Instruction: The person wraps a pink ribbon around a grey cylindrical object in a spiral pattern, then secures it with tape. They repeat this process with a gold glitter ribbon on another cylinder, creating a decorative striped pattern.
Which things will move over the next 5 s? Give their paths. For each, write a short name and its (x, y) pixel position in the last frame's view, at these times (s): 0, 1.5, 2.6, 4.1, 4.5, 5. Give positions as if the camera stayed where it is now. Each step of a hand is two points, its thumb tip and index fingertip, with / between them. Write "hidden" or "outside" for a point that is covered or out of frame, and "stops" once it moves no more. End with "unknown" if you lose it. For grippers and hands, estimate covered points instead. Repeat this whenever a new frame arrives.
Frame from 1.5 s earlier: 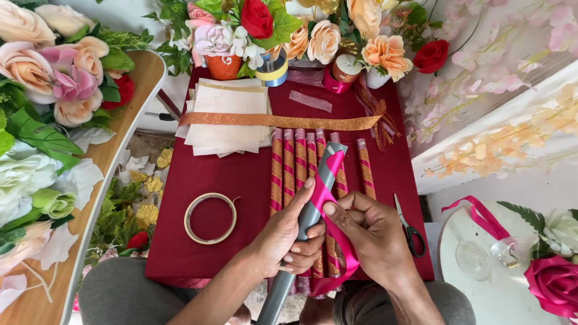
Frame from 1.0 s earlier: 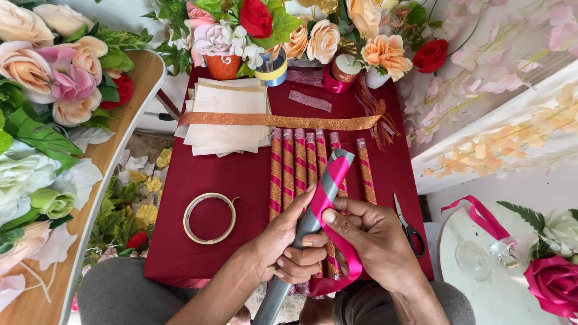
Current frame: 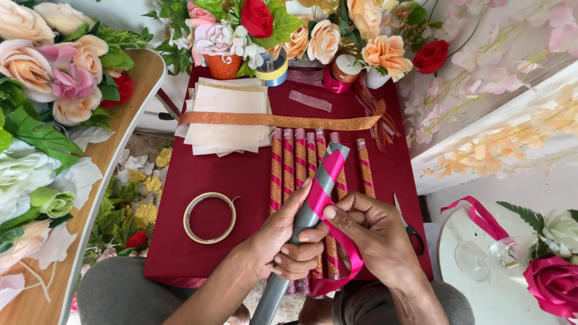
grey cylindrical tube: (298, 237) (306, 236) (310, 240) (300, 230) stops
pink satin ribbon: (338, 235) (343, 230) (333, 223) stops
left hand: (306, 181)/(301, 238) (321, 197)/(317, 243) (324, 193)/(311, 248) (309, 180)/(309, 234) stops
right hand: (327, 212)/(331, 226) (336, 209)/(329, 206) (360, 193)/(340, 189) (329, 211)/(328, 225) stops

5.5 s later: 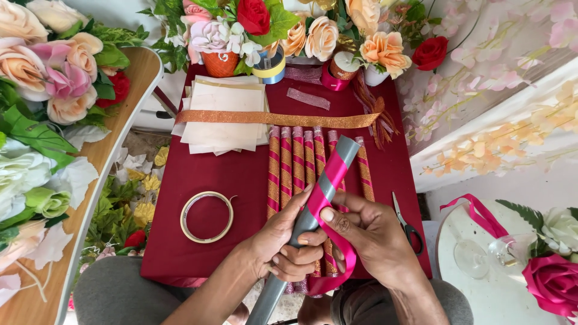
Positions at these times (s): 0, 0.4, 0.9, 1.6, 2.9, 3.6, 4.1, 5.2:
grey cylindrical tube: (302, 234) (317, 229) (310, 224) (301, 220) (309, 229) (319, 219) (308, 208) (312, 215)
pink satin ribbon: (331, 230) (338, 223) (334, 220) (328, 217) (324, 223) (336, 209) (326, 203) (324, 210)
left hand: (306, 189)/(298, 242) (317, 191)/(326, 250) (315, 198)/(316, 237) (305, 176)/(304, 228) (309, 188)/(310, 250) (330, 201)/(328, 236) (313, 187)/(310, 229) (308, 182)/(309, 235)
right hand: (325, 217)/(314, 200) (336, 210)/(327, 208) (330, 211)/(323, 204) (328, 209)/(321, 222) (328, 221)/(317, 214) (336, 204)/(335, 207) (328, 210)/(327, 227) (328, 211)/(332, 214)

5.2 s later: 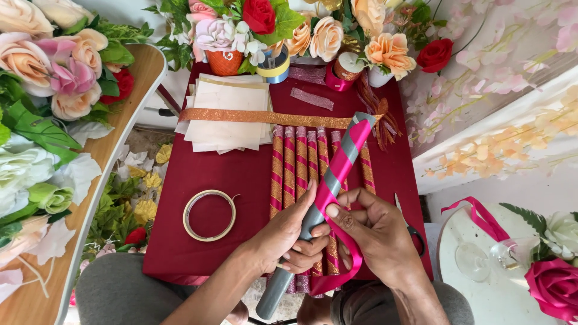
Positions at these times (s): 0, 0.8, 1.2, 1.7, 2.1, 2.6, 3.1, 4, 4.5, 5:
grey cylindrical tube: (315, 215) (329, 208) (317, 198) (319, 201) (320, 206) (325, 210) (332, 200) (319, 194) (323, 199) (326, 203)
pink satin ribbon: (327, 209) (338, 204) (330, 197) (329, 198) (328, 201) (329, 205) (338, 194) (325, 192) (324, 197) (324, 204)
left hand: (312, 181)/(313, 235) (331, 197)/(325, 241) (316, 188)/(315, 227) (317, 183)/(313, 233) (319, 183)/(314, 236) (320, 189)/(318, 247) (325, 194)/(325, 239) (312, 178)/(310, 229) (316, 180)/(310, 234) (315, 188)/(307, 242)
right hand: (331, 211)/(335, 214) (339, 203)/(334, 207) (333, 207)/(332, 220) (334, 207)/(329, 219) (331, 209)/(334, 223) (335, 214)/(324, 210) (337, 206)/(333, 208) (332, 208)/(328, 220) (331, 210)/(328, 221) (331, 221)/(317, 208)

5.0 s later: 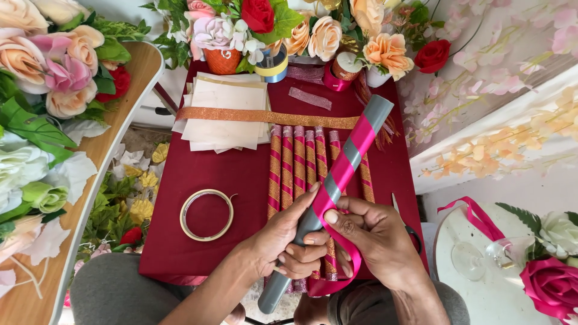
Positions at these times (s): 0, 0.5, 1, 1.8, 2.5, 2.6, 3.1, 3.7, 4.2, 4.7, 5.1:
grey cylindrical tube: (324, 203) (334, 196) (335, 193) (320, 187) (323, 194) (325, 196) (338, 187) (332, 175) (328, 174) (331, 182) (333, 184)
pink satin ribbon: (322, 204) (330, 200) (335, 194) (321, 190) (321, 198) (321, 200) (332, 195) (327, 188) (323, 186) (325, 193) (326, 196)
left hand: (313, 188)/(305, 242) (322, 184)/(327, 238) (325, 193)/(319, 241) (309, 175)/(308, 229) (312, 184)/(304, 236) (311, 186)/(302, 239) (315, 183)/(325, 244) (311, 190)/(316, 232) (313, 177)/(308, 229) (315, 183)/(308, 236) (315, 187)/(310, 243)
right hand: (329, 221)/(315, 208) (333, 212)/(326, 209) (334, 208)/(327, 206) (329, 208)/(323, 220) (327, 215)/(330, 210) (327, 219)/(318, 202) (334, 211)/(326, 208) (332, 208)/(325, 208) (331, 206)/(327, 218) (331, 211)/(333, 225) (331, 214)/(319, 208)

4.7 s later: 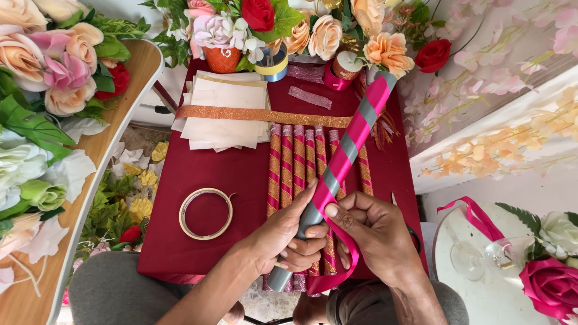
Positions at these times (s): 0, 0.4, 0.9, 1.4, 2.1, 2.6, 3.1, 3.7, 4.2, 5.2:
grey cylindrical tube: (331, 181) (332, 183) (344, 175) (330, 164) (334, 172) (335, 176) (357, 163) (337, 157) (333, 157) (344, 166)
pink satin ribbon: (324, 192) (325, 195) (336, 188) (323, 182) (325, 190) (325, 194) (350, 172) (336, 159) (333, 158) (343, 170)
left hand: (314, 182)/(307, 235) (314, 186)/(309, 242) (322, 194)/(316, 235) (310, 181)/(308, 226) (316, 178)/(307, 230) (312, 183)/(303, 235) (319, 189)/(326, 242) (310, 188)/(313, 232) (308, 176)/(307, 228) (313, 187)/(312, 245)
right hand: (330, 210)/(333, 224) (330, 213)/(318, 207) (333, 203)/(326, 206) (330, 206)/(326, 214) (329, 207)/(327, 219) (325, 212)/(318, 201) (336, 206)/(329, 205) (330, 206)/(322, 204) (329, 204)/(324, 214) (330, 215)/(319, 209)

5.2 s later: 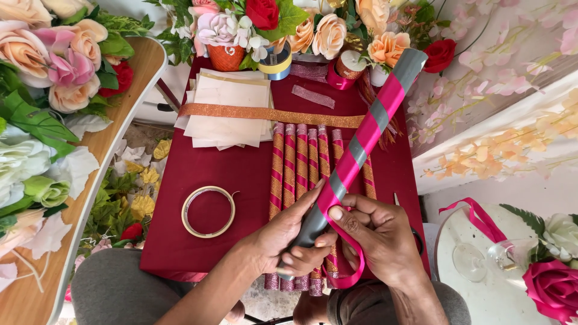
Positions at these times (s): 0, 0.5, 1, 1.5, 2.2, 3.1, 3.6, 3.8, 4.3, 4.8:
grey cylindrical tube: (349, 166) (355, 161) (334, 148) (340, 150) (347, 160) (354, 154) (338, 141) (339, 140) (351, 145) (356, 146)
pink satin ribbon: (347, 170) (353, 165) (333, 153) (337, 158) (342, 169) (348, 164) (333, 154) (334, 154) (341, 165) (345, 167)
left hand: (317, 187)/(316, 245) (325, 192)/(321, 236) (308, 174)/(307, 225) (315, 176)/(307, 228) (316, 186)/(303, 238) (323, 189)/(319, 233) (308, 172)/(309, 222) (310, 173)/(309, 224) (313, 181)/(305, 233) (319, 183)/(322, 243)

